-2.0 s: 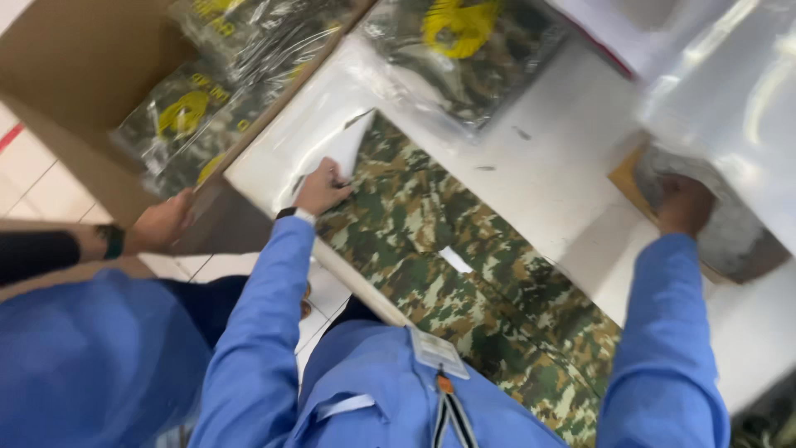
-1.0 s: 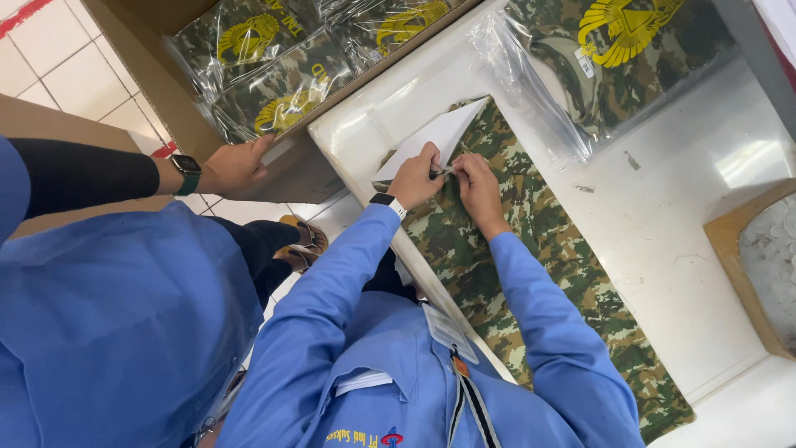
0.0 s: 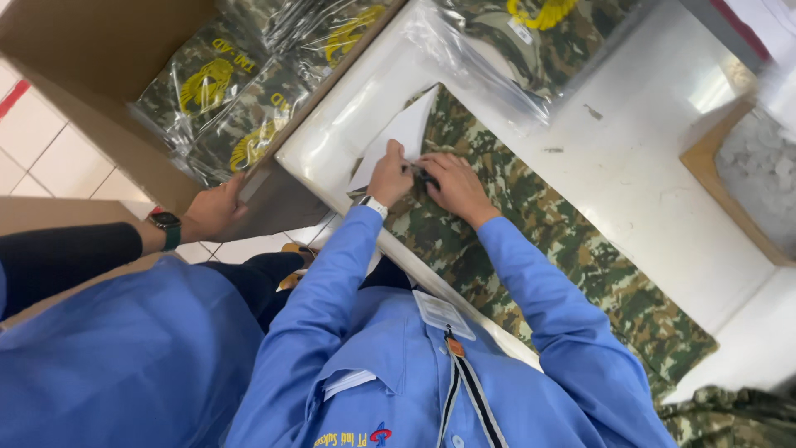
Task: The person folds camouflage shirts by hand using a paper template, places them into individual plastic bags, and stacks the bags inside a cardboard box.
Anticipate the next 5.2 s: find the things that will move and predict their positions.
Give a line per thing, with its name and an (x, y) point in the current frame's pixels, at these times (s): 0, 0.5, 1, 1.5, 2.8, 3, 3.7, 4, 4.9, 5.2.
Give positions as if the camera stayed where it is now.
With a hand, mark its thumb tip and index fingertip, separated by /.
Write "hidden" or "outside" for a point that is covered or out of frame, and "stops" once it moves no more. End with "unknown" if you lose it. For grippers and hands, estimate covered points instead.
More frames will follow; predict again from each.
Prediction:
camouflage shirt: (529, 243) (512, 243) (516, 245) (500, 225) (524, 270) (527, 275) (525, 272) (556, 263) (598, 255) (597, 257)
white paper template: (398, 137) (378, 127) (378, 127) (378, 127) (580, 196) (583, 200) (587, 199) (633, 192) (519, 325) (519, 325)
small clear plastic clip: (414, 167) (403, 150) (403, 150) hidden hidden hidden hidden hidden hidden hidden
left hand: (406, 169)/(400, 156) (491, 211)/(503, 207) (509, 241)/(516, 228) (511, 244)/(517, 235) (514, 208)/(517, 187) (542, 201)/(539, 185) (531, 180)/(522, 159) (581, 166)/(576, 153) (478, 269)/(490, 279) (470, 272)/(488, 277)
right hand: (430, 189)/(424, 169) (640, 321)/(647, 287) (675, 373)/(676, 343) (646, 278)/(668, 275) (550, 333)/(556, 337) (613, 293)/(611, 292) (630, 251)/(647, 257) (668, 252)/(673, 258) (575, 371)/(573, 360) (625, 343)/(623, 330)

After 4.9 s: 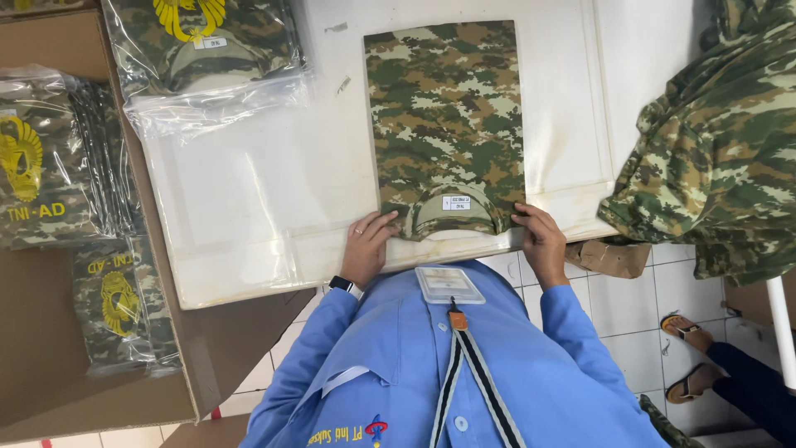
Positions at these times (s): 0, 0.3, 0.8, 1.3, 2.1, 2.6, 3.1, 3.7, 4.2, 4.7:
clear plastic bag with yellow emblem: hidden hidden outside outside outside (383, 61) (400, 144) (415, 167) (471, 152) (454, 145)
left hand: (383, 232)/(397, 229) (384, 238)/(397, 228) (366, 229)/(368, 213) (365, 228)/(366, 213) (362, 211)/(365, 203) (355, 174)/(349, 160) (336, 231)/(329, 223) (398, 217)/(376, 222) (471, 225)/(482, 221) (376, 220)/(374, 209)
right hand: (525, 221)/(513, 217) (530, 165)/(516, 160) outside outside outside (408, 221)/(412, 217) (410, 260)/(415, 248) (416, 201)/(421, 204) (496, 212)/(534, 211) (512, 239)/(514, 222)

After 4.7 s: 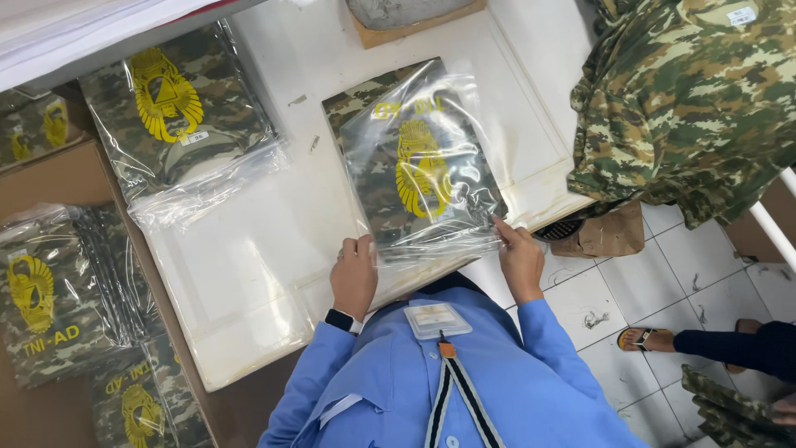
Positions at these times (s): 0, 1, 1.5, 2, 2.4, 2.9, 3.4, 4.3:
camouflage shirt: (414, 156) (414, 156) (414, 156) (414, 156) (414, 156) (414, 156) (404, 174) (400, 183)
clear plastic bag with yellow emblem: (423, 168) (335, 59) (342, 62) (357, 74) (378, 68) (400, 63) (388, 57) (352, 67)
left hand: (374, 252)/(369, 243) (320, 136)/(299, 95) (320, 116)/(303, 79) (330, 125)/(312, 95) (345, 133)/(336, 140) (337, 132)/(335, 142) (336, 126)/(333, 137) (325, 162)/(300, 141)
right hand: (501, 236)/(498, 221) (420, 64)/(425, 59) (433, 84)/(436, 86) (457, 106)/(457, 117) (458, 116)/(457, 123) (466, 155)/(462, 152) (342, 199)/(337, 196) (406, 151)/(420, 112)

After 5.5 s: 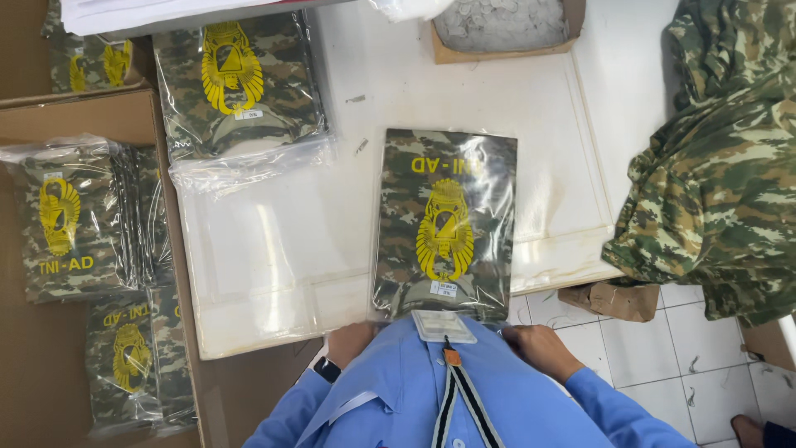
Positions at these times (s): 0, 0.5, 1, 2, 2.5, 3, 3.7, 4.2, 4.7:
camouflage shirt: (445, 224) (442, 183) (442, 195) (250, 76) (242, 82) (264, 93) (341, 223) (325, 229) (115, 268)
clear plastic bag with yellow emblem: (445, 228) (441, 198) (435, 210) (238, 85) (212, 89) (244, 94) (319, 242) (302, 253) (44, 301)
stack of bagged camouflage shirts: (240, 87) (240, 87) (240, 87) (240, 87) (245, 93) (269, 104) (341, 237) (326, 242) (103, 286)
left hand: (371, 329)/(367, 336) (394, 312)/(357, 272) (382, 280)/(368, 255) (287, 307)/(287, 293) (161, 174)/(151, 167) (176, 93)/(191, 132) (278, 293)/(285, 284) (232, 306)/(245, 304) outside
right hand: (509, 344)/(517, 348) (501, 311)/(509, 288) (491, 225)/(495, 220) (276, 72)/(310, 57) (250, 52)/(299, 51) (285, 51)/(318, 64) (351, 211)/(377, 198) (352, 222)/(359, 211) (126, 277)/(136, 250)

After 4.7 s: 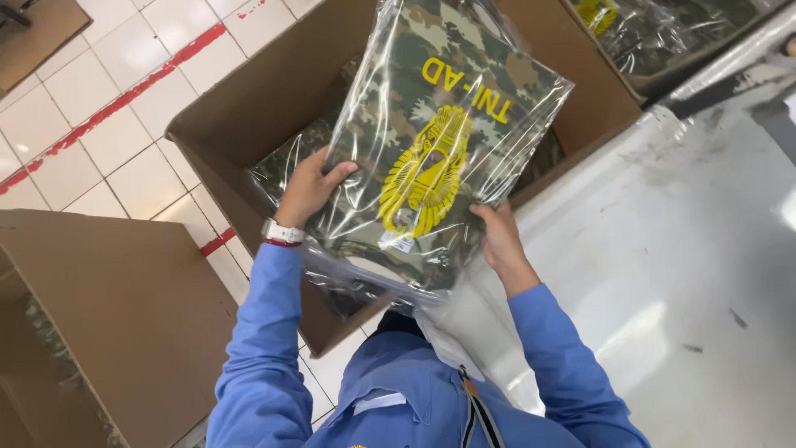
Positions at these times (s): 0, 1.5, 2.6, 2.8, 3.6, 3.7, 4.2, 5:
camouflage shirt: (435, 156) (306, 157) hidden hidden hidden hidden hidden hidden
clear plastic bag with yellow emblem: (432, 162) (304, 158) hidden hidden hidden hidden hidden hidden
stack of bagged camouflage shirts: (429, 168) (309, 166) hidden hidden hidden hidden hidden hidden
left hand: (362, 163)/(351, 153) (317, 155)/(298, 139) (493, 301)/(507, 298) (538, 382)/(553, 386) outside outside outside outside
right hand: (471, 206)/(486, 189) (329, 196)/(338, 202) outside outside outside outside outside outside

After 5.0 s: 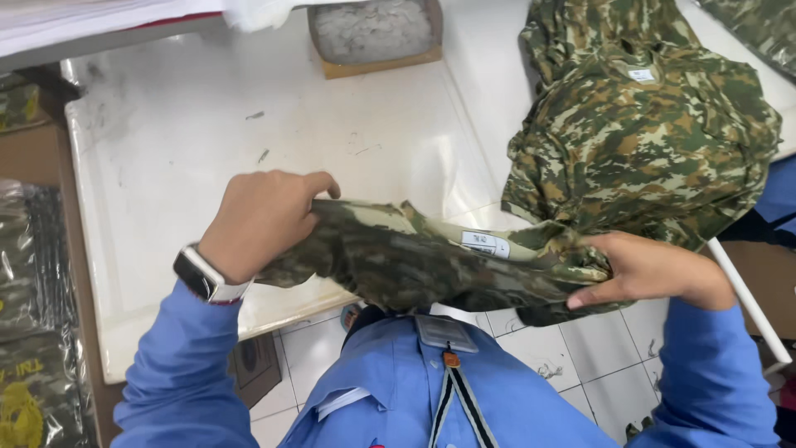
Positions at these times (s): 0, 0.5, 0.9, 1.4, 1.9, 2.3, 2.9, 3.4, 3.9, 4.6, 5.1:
camouflage shirt: (429, 259) (407, 244) (463, 195) (449, 147) (316, 199) (318, 196) (315, 216) (318, 226) (316, 220) (321, 210) (304, 190)
left hand: (309, 216)/(324, 191) (357, 183)/(356, 176) (385, 143)/(404, 150) (286, 121)/(307, 95) (155, 228)/(135, 221) (181, 319)/(186, 318) (215, 311)/(189, 297) (171, 200)/(141, 195) (216, 229)/(210, 243) (205, 188)/(185, 173) (190, 152)/(168, 137)
right hand: (569, 288)/(562, 256) (451, 268)/(470, 220) (520, 191)/(511, 187) (458, 234)/(459, 210) (369, 230)/(370, 209) (477, 203)/(487, 210) (430, 194)/(438, 174) (426, 130)/(431, 114) (370, 132)/(372, 115) (444, 96)/(456, 78) (391, 95)/(402, 78)

